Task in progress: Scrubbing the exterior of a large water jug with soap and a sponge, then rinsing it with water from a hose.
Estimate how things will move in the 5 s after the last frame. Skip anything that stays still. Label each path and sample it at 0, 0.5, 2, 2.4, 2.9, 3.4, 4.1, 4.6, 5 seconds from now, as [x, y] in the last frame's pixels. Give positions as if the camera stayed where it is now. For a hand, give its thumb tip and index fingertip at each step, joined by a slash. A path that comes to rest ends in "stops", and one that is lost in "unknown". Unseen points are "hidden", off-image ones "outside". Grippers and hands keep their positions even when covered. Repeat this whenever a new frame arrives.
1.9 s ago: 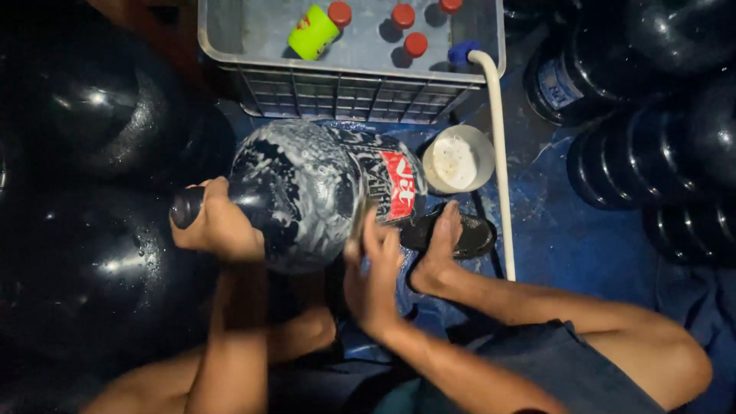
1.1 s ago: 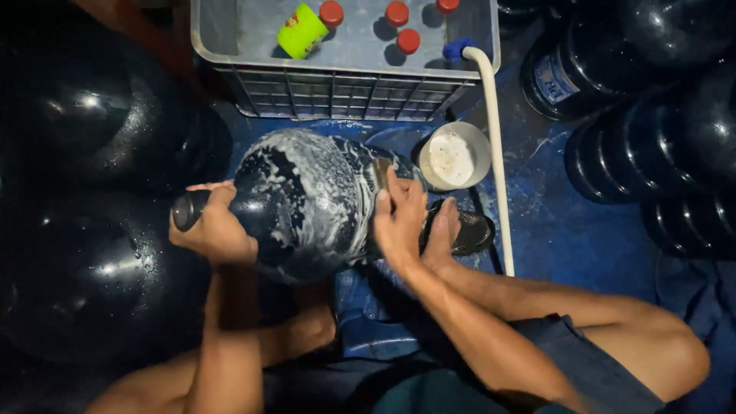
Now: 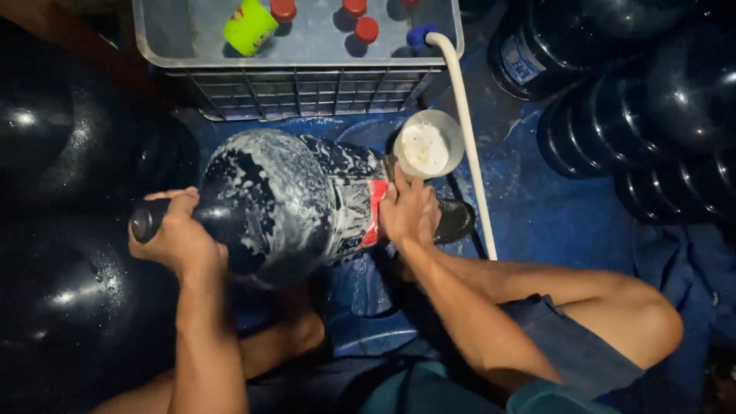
large soapy water jug with red label: [282, 205] [292, 206] [293, 221] [279, 212] [284, 223] [279, 219] [285, 225] [288, 232] [280, 228]
small brown scrubbing sponge: [391, 173] [370, 176] [389, 149] [354, 211] [361, 187] [346, 215] [364, 195] [365, 192] [350, 210]
left hand: [194, 198]/[180, 199] [228, 192]/[205, 199] [233, 192]/[186, 189] [206, 181]/[189, 191] [205, 183]/[179, 187] [215, 188]/[181, 188] [197, 187]/[171, 187] [227, 201]/[190, 191] [208, 202]/[174, 195]
right hand: [392, 187]/[397, 164] [375, 193]/[376, 168] [396, 155]/[400, 137] [351, 234]/[361, 200] [374, 204]/[370, 175] [361, 238]/[352, 211] [371, 213]/[372, 190] [382, 207]/[367, 175] [374, 235]/[357, 201]

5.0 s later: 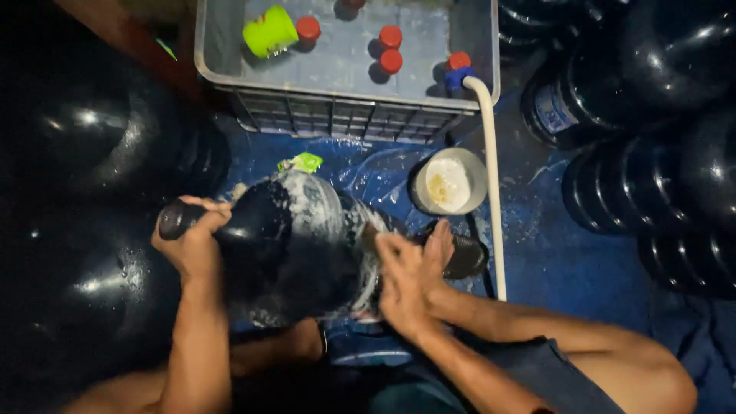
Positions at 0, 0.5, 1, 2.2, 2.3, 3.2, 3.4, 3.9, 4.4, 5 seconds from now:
large soapy water jug with red label: [299, 246] [301, 227] [305, 240] [295, 243] [298, 242] [296, 248] [304, 248] [309, 243] [316, 256] [309, 251]
small brown scrubbing sponge: [369, 240] [377, 197] [357, 185] [365, 218] [375, 245] [371, 222] [399, 229] [368, 194] [363, 195] [382, 212]
left hand: [235, 213]/[206, 202] [254, 225]/[227, 203] [230, 207]/[214, 211] [246, 203]/[215, 197] [235, 205]/[203, 200] [245, 220]/[211, 208] [216, 232]/[219, 208] [218, 239]/[225, 201] [216, 230]/[260, 210] [225, 238]/[226, 207]
right hand: [389, 268]/[378, 233] [383, 217]/[386, 181] [372, 195]/[367, 180] [378, 246]/[371, 213] [385, 269]/[380, 239] [389, 246]/[380, 212] [411, 245]/[408, 218] [381, 208]/[374, 187] [374, 202]/[368, 188] [398, 228]/[385, 200]

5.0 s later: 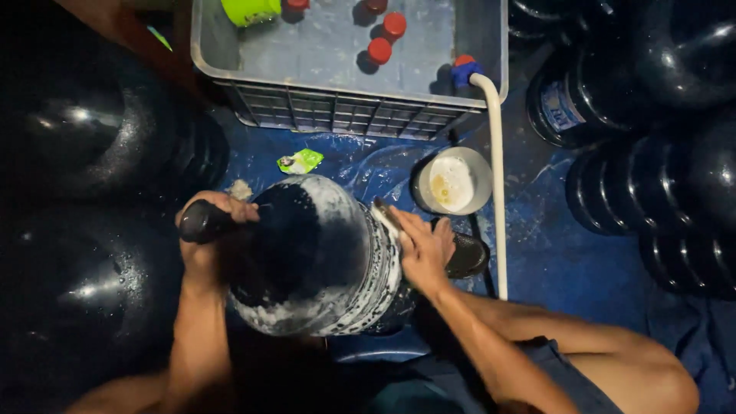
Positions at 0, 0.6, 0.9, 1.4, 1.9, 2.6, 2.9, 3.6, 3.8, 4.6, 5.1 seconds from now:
large soapy water jug with red label: [311, 255] [307, 251] [312, 265] [316, 257] [309, 255] [334, 246] [309, 232] [309, 233] [308, 232] [312, 225] [312, 222]
small brown scrubbing sponge: [386, 217] [394, 257] [376, 219] [393, 223] [373, 208] [445, 189] [445, 176] [366, 176] [392, 207] [409, 202] [379, 199]
left hand: [225, 243]/[225, 209] [230, 224]/[223, 208] [216, 271]/[234, 221] [226, 238]/[236, 206] [246, 240]/[227, 206] [264, 208]/[271, 194] [199, 207]/[192, 192] [210, 228]/[230, 204] [203, 218]/[223, 206] [243, 219]/[218, 201] [252, 212]/[216, 196]
right hand: [402, 233]/[389, 205] [396, 278]/[433, 233] [388, 218]/[373, 210] [407, 237]/[394, 212] [391, 222]/[379, 196] [449, 185]/[449, 190] [452, 186]/[453, 171] [378, 192]/[377, 168] [399, 231]/[400, 199] [416, 225]/[417, 196] [390, 227]/[386, 194]

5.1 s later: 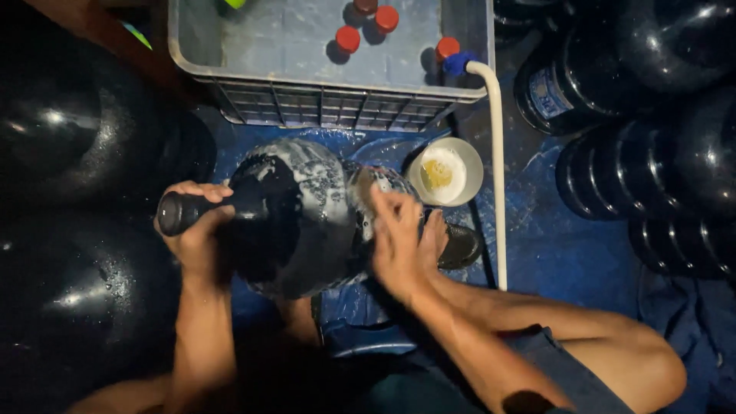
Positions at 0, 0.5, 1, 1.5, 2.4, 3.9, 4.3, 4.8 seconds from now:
large soapy water jug with red label: [301, 219] [298, 217] [298, 215] [298, 211] [292, 207] [297, 220] stops
small brown scrubbing sponge: [368, 193] [363, 223] [407, 222] [429, 178] [386, 164] [394, 195] [416, 207] [383, 206]
left hand: [239, 211]/[200, 196] [235, 205]/[197, 193] [224, 207]/[183, 196] [205, 207]/[184, 206] [209, 201]/[187, 196] [212, 190]/[191, 189] [206, 208]/[185, 199] [200, 192]/[175, 201]
right hand: [380, 221]/[375, 188] [371, 245]/[365, 210] [415, 237]/[410, 209] [421, 180]/[440, 183] [392, 182]/[392, 160] [406, 224]/[404, 191] [423, 230]/[422, 202] [393, 236]/[395, 204]

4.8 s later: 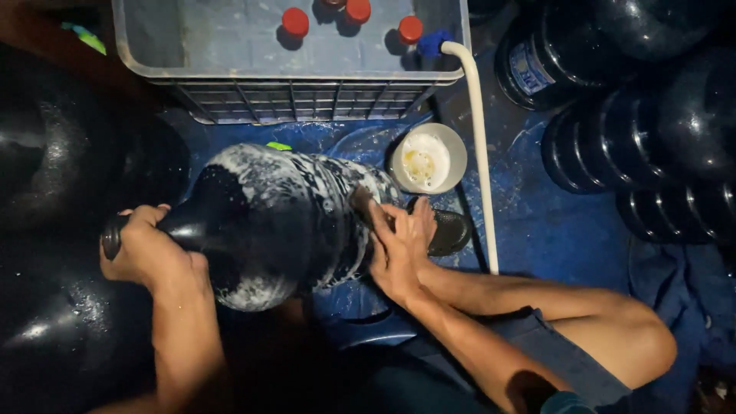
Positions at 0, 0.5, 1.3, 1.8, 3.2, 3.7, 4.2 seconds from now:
large soapy water jug with red label: [269, 225] [268, 225] [286, 213] [263, 214] [258, 202] stops
small brown scrubbing sponge: [362, 204] [381, 212] [388, 176] [363, 165] [387, 190] [355, 204] [350, 152]
left hand: [164, 209]/[137, 222] [165, 214]/[138, 225] [215, 239]/[188, 208] [165, 221]/[143, 227] [146, 212]/[121, 225] [132, 206]/[98, 223] [140, 209]/[100, 247]
right hand: [375, 234]/[374, 200] [392, 237]/[391, 209] [393, 193]/[392, 170] [369, 187]/[370, 157] [396, 223]/[392, 184] [353, 231]/[364, 203] [352, 168]/[356, 141]

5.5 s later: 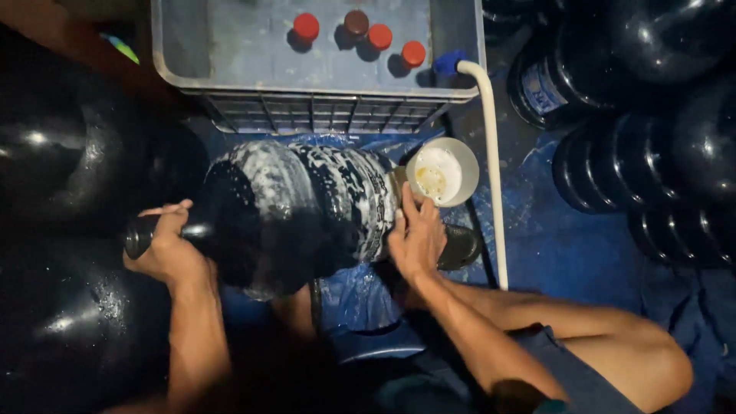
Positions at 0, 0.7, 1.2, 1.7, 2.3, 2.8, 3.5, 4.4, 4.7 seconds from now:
large soapy water jug with red label: [282, 215] [289, 217] [276, 214] [296, 240] [299, 256] [306, 233] [289, 239] [318, 232] [385, 256]
small brown scrubbing sponge: [399, 186] [430, 170] [395, 177] [382, 187] [383, 202] [419, 234] [404, 215] [490, 210] [508, 152]
left hand: [187, 215]/[174, 216] [182, 220]/[169, 224] [169, 222]/[150, 234] [197, 237]/[177, 223] [203, 246]/[184, 233] [220, 279]/[187, 247] [182, 227]/[145, 231] [146, 267]/[126, 237] [214, 230]/[206, 201]
right hand: [401, 218]/[405, 183] [440, 188]/[442, 180] [397, 204]/[401, 177] [388, 182]/[392, 193] [394, 206]/[396, 206] [414, 252]/[417, 242] [401, 236]/[408, 214] [487, 216]/[482, 201] [517, 174]/[486, 171]

